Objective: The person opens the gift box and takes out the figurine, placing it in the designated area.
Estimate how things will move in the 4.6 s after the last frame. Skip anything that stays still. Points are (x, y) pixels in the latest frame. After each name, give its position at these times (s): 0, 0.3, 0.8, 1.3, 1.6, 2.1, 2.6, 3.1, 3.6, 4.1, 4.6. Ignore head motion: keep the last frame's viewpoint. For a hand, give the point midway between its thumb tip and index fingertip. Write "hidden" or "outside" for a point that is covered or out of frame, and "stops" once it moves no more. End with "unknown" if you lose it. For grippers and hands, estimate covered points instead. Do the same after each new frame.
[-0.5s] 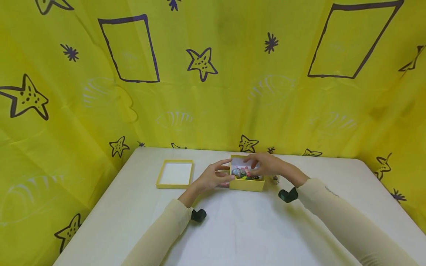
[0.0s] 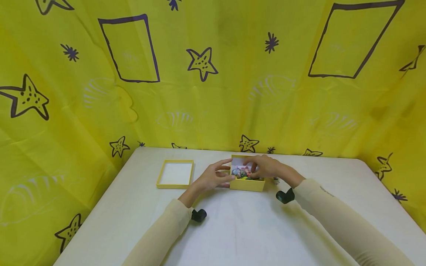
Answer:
pink and red figurine: (248, 172) (248, 172) (249, 171) (250, 169) (249, 169) (250, 169) (250, 168) (250, 165) (252, 162) (254, 162) (257, 163)
right hand: (249, 172) (249, 172) (249, 174) (249, 174) (250, 174) (251, 172) (251, 171) (252, 168) (253, 165) (256, 164) (258, 165)

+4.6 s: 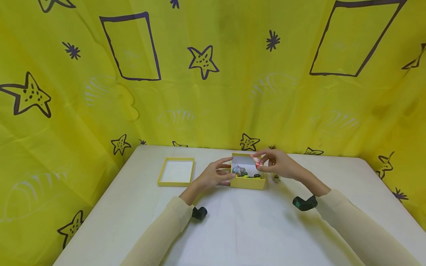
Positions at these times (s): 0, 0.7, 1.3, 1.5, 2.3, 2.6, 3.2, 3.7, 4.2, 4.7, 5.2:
pink and red figurine: (258, 162) (273, 165) (286, 167) (288, 167) (288, 173) (287, 175) stops
right hand: (258, 163) (275, 166) (288, 169) (290, 170) (292, 176) (289, 177) stops

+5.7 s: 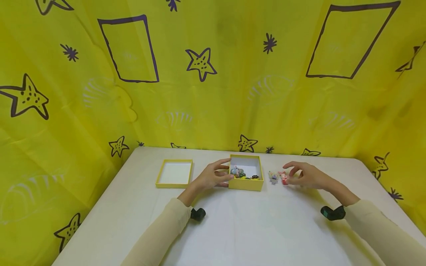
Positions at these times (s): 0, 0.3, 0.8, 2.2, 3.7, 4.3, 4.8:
right hand: (288, 176) (289, 173) (285, 167) (252, 163) (239, 171) stops

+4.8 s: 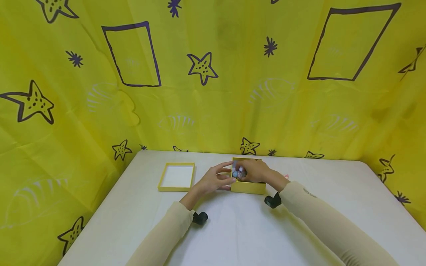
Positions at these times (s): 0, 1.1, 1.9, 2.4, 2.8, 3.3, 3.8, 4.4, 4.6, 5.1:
white, pink and green figurine: (240, 174) (242, 172) (245, 169) (248, 166) (252, 165) (260, 165) (275, 166) (292, 169) (297, 171) (302, 175)
right hand: (241, 176) (243, 174) (247, 170) (251, 168) (255, 167) (263, 167) (277, 169) (295, 172) (301, 174) (305, 177)

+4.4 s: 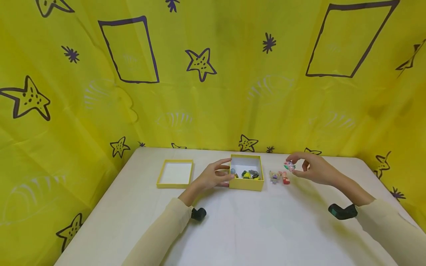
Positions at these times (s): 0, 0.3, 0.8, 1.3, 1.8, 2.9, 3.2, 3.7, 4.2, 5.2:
white, pink and green figurine: (290, 166) (295, 168) (300, 171) (298, 176) (294, 177) stops
right hand: (292, 169) (299, 171) (303, 174) (301, 177) (298, 179) (298, 179) (297, 180) (297, 180) (297, 173) (275, 153)

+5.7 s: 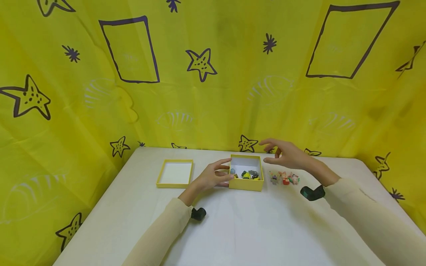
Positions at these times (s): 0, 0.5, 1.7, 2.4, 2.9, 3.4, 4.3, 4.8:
small gray figurine: (254, 173) (254, 173) (254, 173) (252, 171) (251, 170) (251, 169) (251, 165) (250, 161)
right hand: (266, 154) (255, 159) (250, 169) (252, 173) (252, 173) (252, 173) (251, 167) (252, 162)

